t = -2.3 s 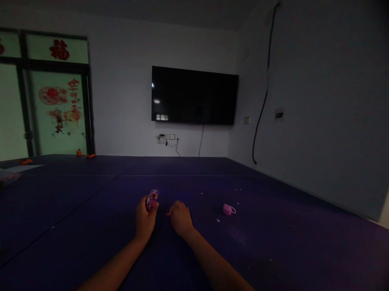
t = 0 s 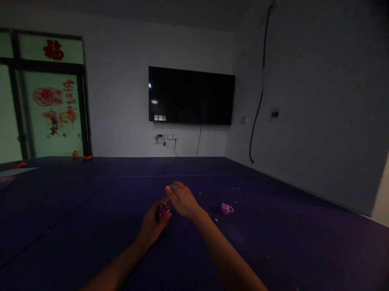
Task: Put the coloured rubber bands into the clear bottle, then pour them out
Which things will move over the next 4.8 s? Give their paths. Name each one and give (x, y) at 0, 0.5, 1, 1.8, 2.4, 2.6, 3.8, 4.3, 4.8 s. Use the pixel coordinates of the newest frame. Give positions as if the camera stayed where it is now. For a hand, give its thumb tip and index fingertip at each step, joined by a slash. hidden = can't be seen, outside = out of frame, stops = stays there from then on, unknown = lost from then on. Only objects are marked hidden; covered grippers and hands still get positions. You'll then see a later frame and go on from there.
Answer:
pink bottle cap with loop: (225, 209) (225, 209) (225, 209) (225, 209) (225, 209) (225, 209) hidden (172, 197) (174, 202)
bunch of coloured rubber bands: (167, 202) (168, 208) (168, 208) (168, 208) (167, 210) (167, 210) (168, 208) hidden hidden
right hand: (165, 187)/(164, 198) (164, 191)/(163, 192) (162, 195)/(162, 193) (168, 184)/(165, 201) (164, 192)/(164, 191) (163, 193)/(163, 194) (218, 203)/(217, 203) (170, 201)/(165, 194) (173, 206)/(166, 200)

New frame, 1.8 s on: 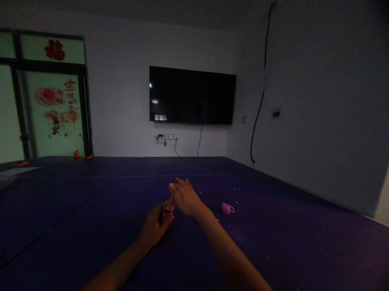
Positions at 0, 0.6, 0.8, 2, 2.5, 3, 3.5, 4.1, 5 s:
pink bottle cap with loop: (226, 209) (226, 209) (226, 209) hidden (173, 197) (175, 202) stops
right hand: (169, 184)/(166, 201) (165, 192)/(165, 191) (164, 193)/(163, 193) (219, 204)/(217, 203) (171, 200)/(166, 194) (174, 205)/(167, 200) (174, 194)/(173, 187) (175, 191)/(177, 190) (175, 205)/(175, 204)

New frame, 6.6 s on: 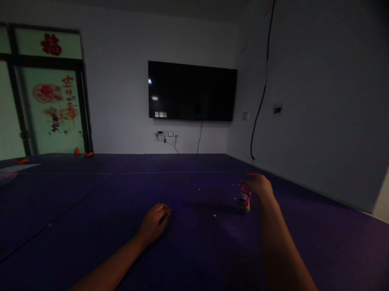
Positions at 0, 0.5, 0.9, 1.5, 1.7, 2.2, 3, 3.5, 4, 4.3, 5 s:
left hand: (170, 214)/(174, 214) (180, 228)/(180, 220) (186, 235)/(181, 235) (181, 228)/(186, 222) (181, 228)/(187, 224) (180, 229)/(184, 230) (179, 228)/(181, 233) (178, 229)/(180, 235) (178, 228)/(181, 232) (179, 227)/(180, 233) (163, 210)/(168, 201)
right hand: (243, 179)/(246, 175) (182, 227)/(177, 221) (180, 236)/(181, 237) (184, 226)/(185, 232) (184, 226)/(184, 232) (184, 228)/(184, 235) (183, 230)/(183, 236) (183, 232)/(184, 237) (182, 232)/(183, 235) (182, 232)/(181, 235) (247, 185)/(259, 182)

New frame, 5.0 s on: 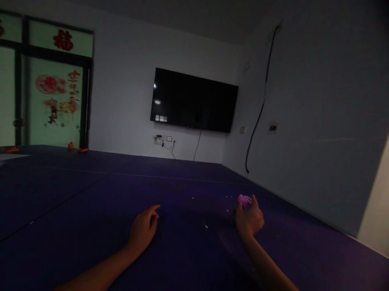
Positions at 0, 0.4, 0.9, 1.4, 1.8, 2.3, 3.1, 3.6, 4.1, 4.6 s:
small clear bottle with colourful label: (240, 216) (230, 208) (172, 220) (168, 224) stops
pink bottle cap with loop: (244, 200) (235, 198) (182, 217) (177, 223) (177, 224) stops
left hand: (155, 216)/(160, 207) (158, 218)/(163, 210) (168, 231)/(174, 214) (163, 230)/(173, 218) (161, 231)/(172, 217) (160, 230)/(172, 218) stops
right hand: (241, 198)/(251, 197) (231, 198)/(241, 194) (182, 218)/(184, 211) (177, 222)/(174, 220) (175, 224)/(172, 221) (175, 226)/(171, 220) (171, 231)/(171, 220) (172, 228)/(176, 214) (171, 230)/(173, 217) (173, 229)/(172, 220)

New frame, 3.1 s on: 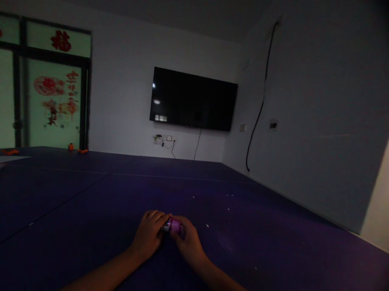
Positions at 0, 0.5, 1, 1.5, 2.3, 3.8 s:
small clear bottle with colourful label: (167, 225) (165, 224) (166, 226) (165, 224) (161, 215) (171, 202)
pink bottle cap with loop: (176, 226) (175, 223) (176, 226) (175, 225) (212, 216) (214, 218)
left hand: (160, 229)/(172, 217) (159, 230)/(172, 217) (159, 230)/(172, 218) (158, 228)/(171, 217) (150, 220)/(163, 209) (171, 213)/(170, 202)
right hand: (171, 230)/(171, 220) (172, 228)/(175, 213) (171, 229)/(173, 216) (172, 228)/(172, 219) (212, 217)/(210, 210) (169, 219)/(166, 217)

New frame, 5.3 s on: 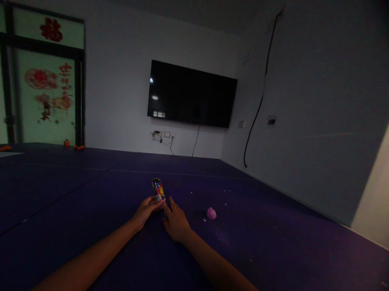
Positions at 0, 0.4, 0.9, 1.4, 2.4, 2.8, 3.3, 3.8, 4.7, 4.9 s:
bunch of coloured rubber bands: (160, 198) (160, 206) (160, 217) (159, 219) (159, 217) (159, 216) (158, 219) (158, 219) (158, 215) (159, 215)
right hand: (164, 221)/(162, 203) (164, 220)/(160, 208) (164, 218)/(158, 215) (162, 222)/(161, 202) (162, 221)/(158, 212) (164, 220)/(159, 208) (163, 223)/(161, 202) (161, 223)/(160, 206) (160, 221)/(162, 221) (158, 224)/(159, 222)

